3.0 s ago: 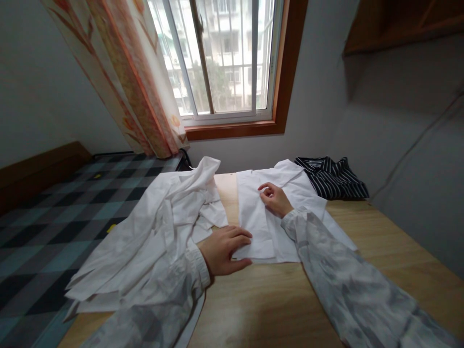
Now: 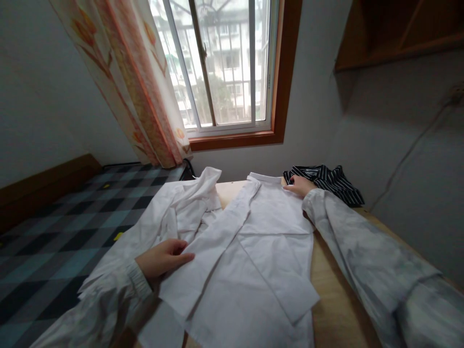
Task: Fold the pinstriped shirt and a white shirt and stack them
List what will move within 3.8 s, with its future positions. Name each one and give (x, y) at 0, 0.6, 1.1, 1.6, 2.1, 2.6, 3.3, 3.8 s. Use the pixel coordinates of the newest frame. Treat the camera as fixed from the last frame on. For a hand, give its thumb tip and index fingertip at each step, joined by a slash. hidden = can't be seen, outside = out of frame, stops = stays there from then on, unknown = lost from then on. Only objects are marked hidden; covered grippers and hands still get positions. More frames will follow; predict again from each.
white collared shirt: (255, 246) (245, 250) (239, 251) (257, 231) (279, 221) (284, 221) stops
right hand: (284, 188)/(289, 184) (292, 194)/(290, 194) (278, 191)/(278, 190) (310, 175)/(312, 176) (338, 183)/(341, 183) (325, 191)/(320, 180) (300, 190)/(296, 190) (302, 198)/(297, 197)

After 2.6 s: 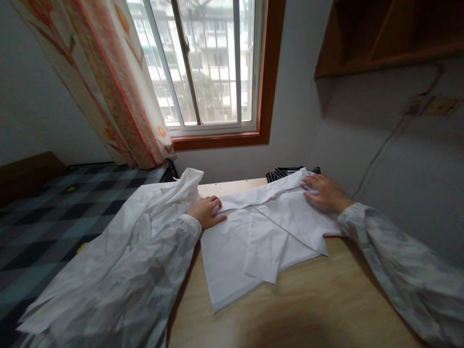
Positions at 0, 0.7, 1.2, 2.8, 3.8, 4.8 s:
white collared shirt: (267, 224) (267, 224) (268, 225) (265, 224) (266, 212) (264, 214)
left hand: (226, 217)/(221, 209) (217, 218)/(215, 219) (218, 227)/(213, 230) (220, 246)/(228, 227) (212, 234)/(207, 248) (208, 229)/(200, 227)
right hand: (306, 193)/(301, 182) (283, 193)/(279, 193) (285, 200)/(280, 199) (304, 211)/(295, 196) (309, 213)/(309, 219) (300, 196)/(297, 194)

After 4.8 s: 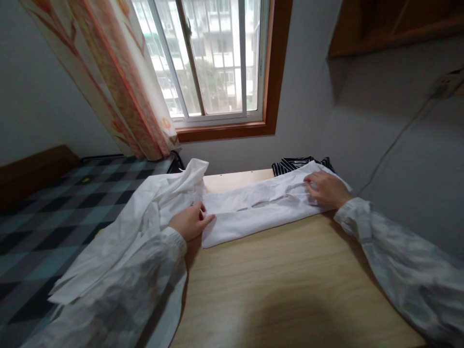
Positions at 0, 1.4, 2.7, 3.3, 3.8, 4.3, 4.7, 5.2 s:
left hand: (213, 217)/(205, 216) (220, 202)/(222, 202) (219, 222)/(215, 219) (217, 211)/(213, 215) (216, 208)/(209, 213) (214, 207)/(215, 203) (234, 229)/(238, 212) (221, 231)/(236, 218)
right hand: (306, 187)/(303, 184) (282, 192)/(274, 190) (294, 206)/(296, 205) (292, 202)/(291, 197) (290, 193)/(293, 197) (290, 192)/(292, 192) (315, 203)/(314, 194) unknown

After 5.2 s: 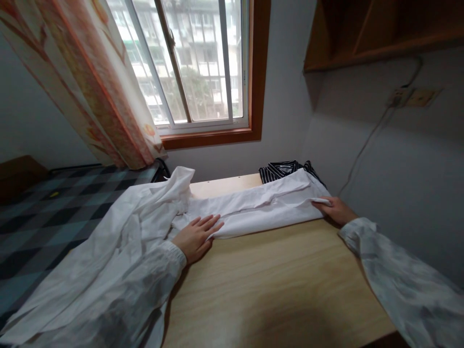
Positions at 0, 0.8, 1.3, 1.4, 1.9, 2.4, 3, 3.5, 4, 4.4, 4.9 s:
white collared shirt: (257, 208) (257, 218) (255, 220) (254, 219) (253, 220) (253, 220) (254, 220) (253, 222) (252, 226) (252, 227) (255, 233)
left hand: (210, 240)/(224, 225) (276, 223)/(273, 217) (279, 214)/(278, 217) (277, 211)/(276, 215) (277, 217)/(278, 212) (291, 235)/(297, 219) (292, 235)/(296, 218) (281, 235)/(288, 220) (283, 226)/(282, 207) (281, 226)/(278, 209) (278, 235)/(276, 215)

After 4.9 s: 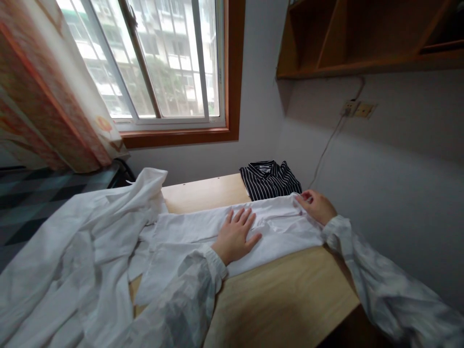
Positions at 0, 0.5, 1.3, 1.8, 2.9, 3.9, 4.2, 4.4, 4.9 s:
white collared shirt: (238, 236) (238, 242) (244, 243) (245, 243) (246, 241) (243, 240) (242, 240) (241, 241) (243, 230)
left hand: (261, 235)/(258, 216) (261, 240)/(256, 220) (263, 242)/(257, 221) (261, 238)/(253, 218) (150, 270)/(142, 274) (163, 246)/(155, 256) (171, 236)/(166, 244) (167, 239)/(157, 252) (159, 228)/(157, 245)
right hand: (295, 198)/(300, 199) (294, 196)/(297, 203) (294, 197)/(295, 194) (286, 217)/(284, 203) (267, 231)/(265, 226) (286, 210)/(293, 198) (290, 213)/(297, 208) (289, 211)/(293, 210) (294, 197)/(299, 198)

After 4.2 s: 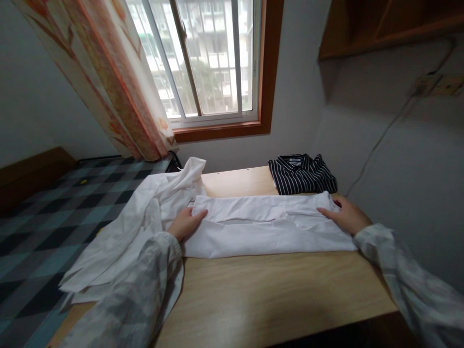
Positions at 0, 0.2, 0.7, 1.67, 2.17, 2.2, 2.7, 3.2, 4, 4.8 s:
white collared shirt: (265, 224) (264, 225) (267, 215) (265, 202) (267, 200) (269, 200) (278, 199) stops
left hand: (208, 210)/(204, 217) (205, 212)/(197, 221) (200, 202)/(198, 216) (206, 202)/(198, 212) unknown
right hand: (319, 207)/(328, 203) (318, 205)/(323, 205) (325, 191)/(331, 192) (259, 210)/(255, 195) (258, 211)/(254, 197) (258, 210)/(254, 197) (268, 196)/(260, 190) (254, 195)/(257, 186) (249, 194)/(254, 183) (249, 192)/(255, 184)

